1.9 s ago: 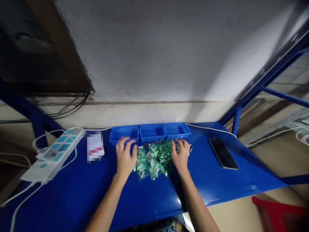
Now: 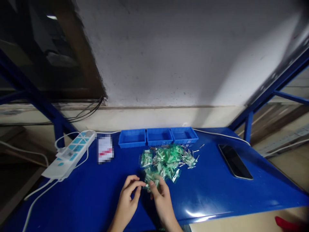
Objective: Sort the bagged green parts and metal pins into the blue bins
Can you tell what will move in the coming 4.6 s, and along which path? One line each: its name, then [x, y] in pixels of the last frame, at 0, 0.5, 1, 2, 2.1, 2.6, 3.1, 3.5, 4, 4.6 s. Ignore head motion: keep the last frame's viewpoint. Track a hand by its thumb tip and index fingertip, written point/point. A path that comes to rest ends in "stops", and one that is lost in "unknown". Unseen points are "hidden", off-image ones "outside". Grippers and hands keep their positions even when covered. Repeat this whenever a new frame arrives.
small green bag of parts: [151, 181] [146, 176] [144, 181] [146, 179] [142, 183] [149, 182] [146, 179] [143, 177] [150, 178] [148, 182]
left hand: [142, 186]/[146, 186] [141, 183]/[141, 182] [141, 184]/[146, 184] [139, 187]/[145, 185] [134, 181]/[140, 183] [140, 187]/[145, 188] [138, 184]/[145, 184] [138, 183]/[142, 176] [142, 184]/[146, 182] [141, 186]/[146, 183]
right hand: [151, 180]/[150, 178] [151, 189]/[147, 184] [151, 188]/[145, 180] [150, 188]/[146, 178] [149, 191]/[143, 182] [152, 185]/[148, 183] [151, 187]/[147, 180] [150, 187]/[144, 181] [151, 185]/[149, 179] [150, 188]/[149, 179]

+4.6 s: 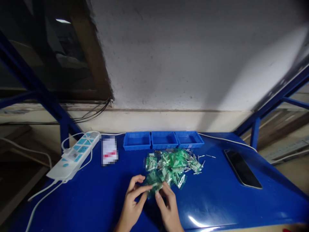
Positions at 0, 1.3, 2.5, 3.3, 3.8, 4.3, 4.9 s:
small green bag of parts: [154, 187] [138, 142] hidden hidden hidden hidden hidden
small green bag of parts: hidden [167, 179] [159, 128] [156, 127] [159, 122] [157, 128] [162, 124]
left hand: [146, 190]/[151, 188] [138, 145]/[138, 138] [150, 129]/[153, 131] [147, 122]/[152, 128] [151, 128]/[154, 127] [151, 127]/[154, 130] [160, 135]/[163, 129]
right hand: [157, 194]/[155, 184] [170, 197]/[168, 192] [163, 133]/[164, 124] [163, 128]/[159, 125] [162, 126]/[157, 127] [163, 130]/[162, 129] [166, 124]/[162, 127]

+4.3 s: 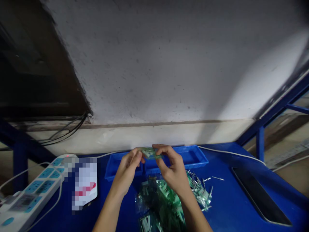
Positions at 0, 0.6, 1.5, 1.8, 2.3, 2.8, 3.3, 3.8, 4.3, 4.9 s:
small green bag of parts: [149, 153] [156, 147] [154, 146] [146, 152] [155, 144] [144, 145] [154, 147] [153, 146] [153, 149] [133, 149]
left hand: [141, 152]/[146, 154] [154, 164]/[158, 154] [150, 156]/[152, 153] [142, 151]/[143, 153] [155, 161]/[155, 151] [143, 152]/[145, 150] [141, 150]/[151, 151] [145, 156]/[151, 149] [137, 150]/[147, 153] [128, 152]/[127, 148]
right hand: [158, 157]/[156, 156] [162, 149]/[156, 151] [160, 150]/[153, 148] [155, 159]/[145, 151] [159, 150]/[154, 146] [151, 160]/[147, 149] [156, 153]/[152, 148] [153, 154]/[148, 154] [156, 158]/[155, 152] [159, 155]/[152, 149]

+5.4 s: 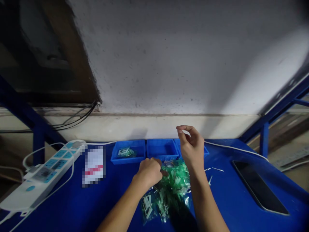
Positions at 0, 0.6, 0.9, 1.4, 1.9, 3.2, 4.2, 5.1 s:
small green bag of parts: [162, 171] [149, 140] [150, 138] [151, 139] [153, 138] [151, 142] [135, 142] [130, 147]
left hand: [166, 172]/[160, 171] [145, 140]/[144, 138] [145, 138]/[145, 137] [144, 136]/[146, 137] [141, 133]/[144, 141] [146, 135]/[143, 126] [132, 135]/[132, 128] [130, 136]/[128, 138]
right hand: [180, 130]/[178, 129] [157, 137]/[156, 135] [154, 139]/[157, 148] [156, 140]/[157, 146] [160, 141]/[155, 135] [159, 141]/[152, 139] [163, 140]/[154, 134] [183, 131]/[177, 127]

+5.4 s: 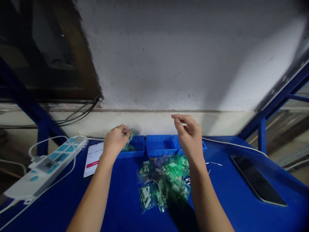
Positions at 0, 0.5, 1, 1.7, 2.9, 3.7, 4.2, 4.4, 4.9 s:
small green bag of parts: [129, 136] [130, 141] [130, 147] hidden hidden hidden hidden hidden hidden
bright green bag of parts: hidden hidden [171, 165] [157, 128] [161, 129] [149, 122] [159, 122] [154, 125] [146, 127]
left hand: [131, 132]/[129, 131] [139, 137]/[141, 135] [167, 164]/[171, 164] [151, 131]/[151, 130] [154, 133]/[155, 133] [143, 125]/[143, 126] [152, 132]/[157, 129] [139, 120]/[151, 125] [143, 126]/[143, 124]
right hand: [178, 120]/[171, 117] [177, 119]/[171, 118] [178, 119]/[172, 117] [166, 123]/[164, 122] [166, 125]/[165, 124] [162, 126]/[155, 124] [159, 122]/[155, 129] [151, 133]/[151, 120] [143, 141]/[144, 121]

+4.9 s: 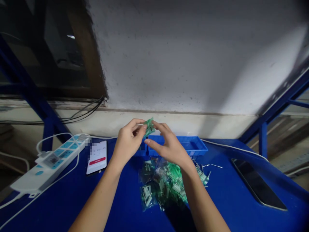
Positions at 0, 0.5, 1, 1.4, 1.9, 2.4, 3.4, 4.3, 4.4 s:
bright green bag of parts: [149, 127] [160, 126] [149, 121] [142, 133] [134, 146] stops
small clear plastic bag: hidden hidden hidden hidden [163, 161] [156, 157] [152, 160] [151, 157] [153, 157]
left hand: [147, 126]/[147, 123] [152, 125]/[157, 130] [145, 126]/[144, 123] [147, 141]/[144, 136] [159, 162]/[160, 164] [150, 160]/[153, 158] [150, 168]/[154, 167] [147, 165]/[151, 160] [149, 166]/[152, 159]
right hand: [147, 140]/[148, 121] [165, 126]/[162, 124] [162, 131]/[153, 129] [173, 124]/[171, 119] [172, 124]/[174, 127] [160, 152]/[157, 154] [154, 158]/[150, 165] [153, 160]/[151, 163] [156, 158]/[155, 159]

